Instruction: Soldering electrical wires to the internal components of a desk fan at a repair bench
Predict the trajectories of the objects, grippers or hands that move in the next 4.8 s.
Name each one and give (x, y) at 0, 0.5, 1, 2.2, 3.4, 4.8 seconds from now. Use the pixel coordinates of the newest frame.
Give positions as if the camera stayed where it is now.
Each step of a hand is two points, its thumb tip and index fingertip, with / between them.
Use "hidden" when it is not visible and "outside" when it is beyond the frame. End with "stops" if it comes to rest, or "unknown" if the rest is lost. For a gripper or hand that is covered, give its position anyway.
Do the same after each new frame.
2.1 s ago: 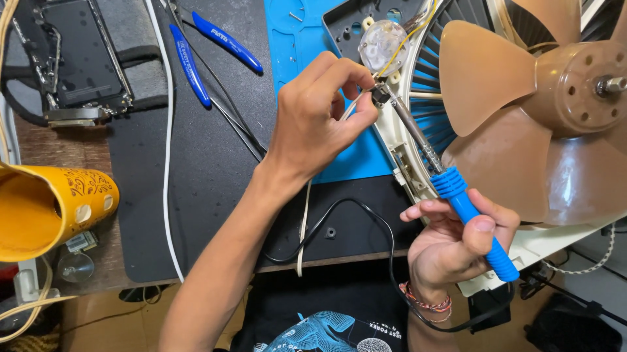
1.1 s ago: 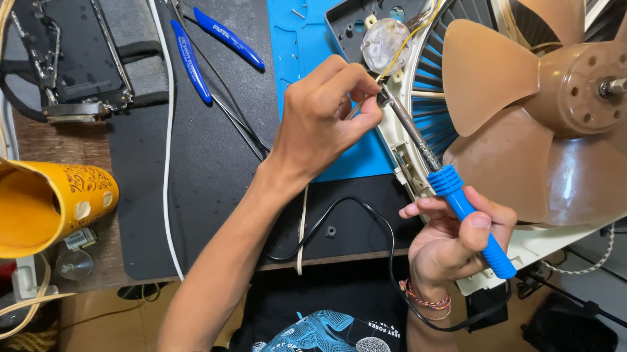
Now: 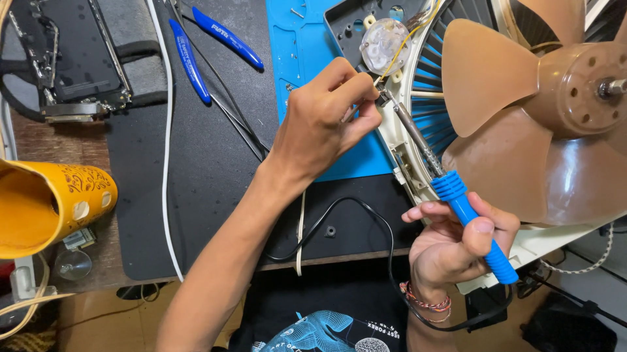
left hand: (369, 103)/(366, 104) (368, 103)/(368, 103) (368, 105)/(365, 106) (363, 101)/(374, 99) (370, 94)/(376, 93) (373, 95)/(378, 95)
right hand: (484, 220)/(474, 202) (480, 218)/(470, 201) (480, 220)/(469, 201) (490, 222)/(485, 204) (470, 227)/(473, 207) (470, 228)/(473, 207)

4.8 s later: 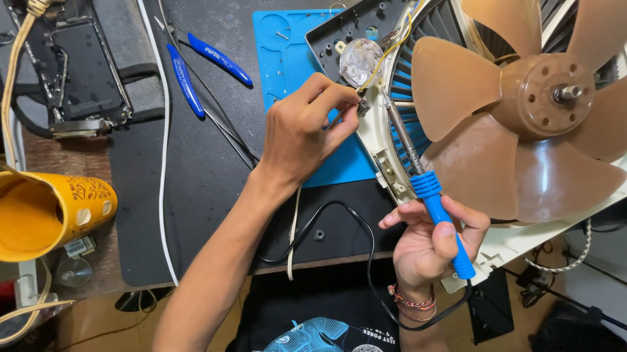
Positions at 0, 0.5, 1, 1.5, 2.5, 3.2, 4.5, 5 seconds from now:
blue-handled soldering iron: (425, 185) (423, 184) (423, 183) (421, 184) (421, 183) (419, 183) (417, 184) (411, 185)
left hand: (349, 103)/(352, 103) (344, 111)/(346, 111) (343, 110)/(350, 94) (344, 109)/(351, 90) (344, 109)/(337, 100) (344, 111)/(350, 98) stops
right hand: (443, 222)/(447, 203) (440, 222)/(446, 204) (440, 221)/(445, 204) (439, 220)/(444, 203) (437, 222)/(443, 202) (437, 221)/(441, 202) (433, 222)/(438, 202) (431, 221)/(431, 201)

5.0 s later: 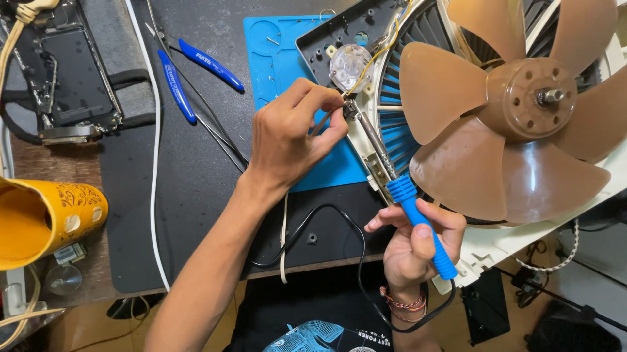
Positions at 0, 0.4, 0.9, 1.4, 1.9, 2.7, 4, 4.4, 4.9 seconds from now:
blue-handled soldering iron: (401, 189) (399, 189) (400, 190) (399, 192) (397, 194) (387, 200) (399, 202) (387, 201) (385, 202)
right hand: (420, 224)/(421, 205) (418, 225)/(417, 206) (423, 224)/(421, 206) (421, 223)/(422, 208) (416, 227)/(419, 212) (398, 231)/(401, 224) (406, 230)/(419, 217) (391, 227)/(401, 218) (390, 225)/(399, 221)

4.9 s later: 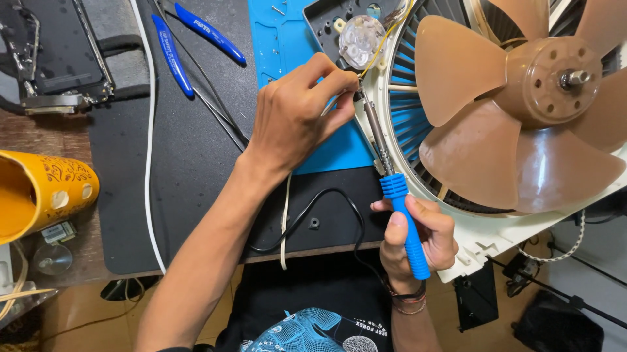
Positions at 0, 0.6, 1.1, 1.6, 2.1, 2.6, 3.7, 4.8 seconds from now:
right hand: (398, 210)/(407, 206) (405, 216)/(412, 202) (410, 212)/(410, 203) (402, 212)/(406, 206) (393, 209)/(398, 208) (387, 209)/(391, 210) (392, 208)/(400, 207) (403, 211)/(410, 205)

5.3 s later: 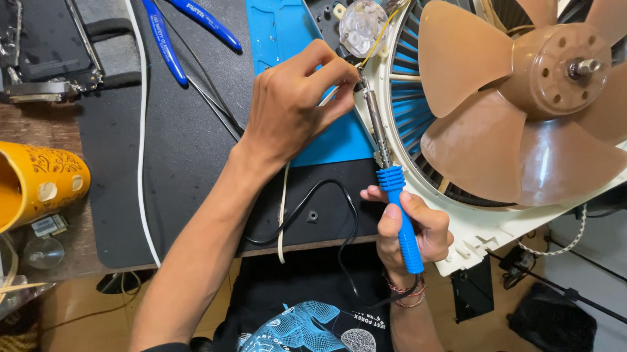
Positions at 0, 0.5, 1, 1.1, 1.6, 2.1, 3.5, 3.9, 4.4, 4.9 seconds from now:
right hand: (392, 202)/(401, 200) (380, 201)/(389, 205) (380, 196)/(381, 204) (382, 197)/(380, 205) (384, 196)/(381, 204) (380, 197)/(383, 205) (393, 201)/(405, 204) (386, 201)/(398, 203) stops

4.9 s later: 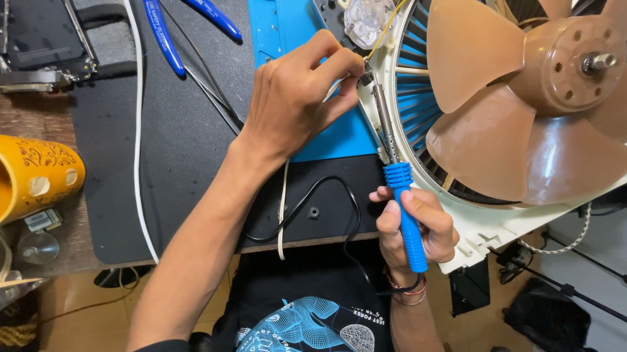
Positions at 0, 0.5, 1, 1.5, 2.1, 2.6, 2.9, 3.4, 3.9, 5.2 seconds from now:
cream two-core electrical cord: (286, 166) (285, 167) (285, 169) (287, 168) (289, 167) (287, 169) (286, 171) (287, 187) (297, 187) (308, 189)
left hand: (345, 72)/(351, 73) (343, 75)/(353, 74) (343, 77)/(355, 78) (344, 75)/(352, 72) (345, 70)/(349, 71) (346, 70)/(350, 72) (336, 65)/(353, 70) (341, 58)/(355, 65) (359, 70)/(374, 65) (352, 67)/(379, 73)

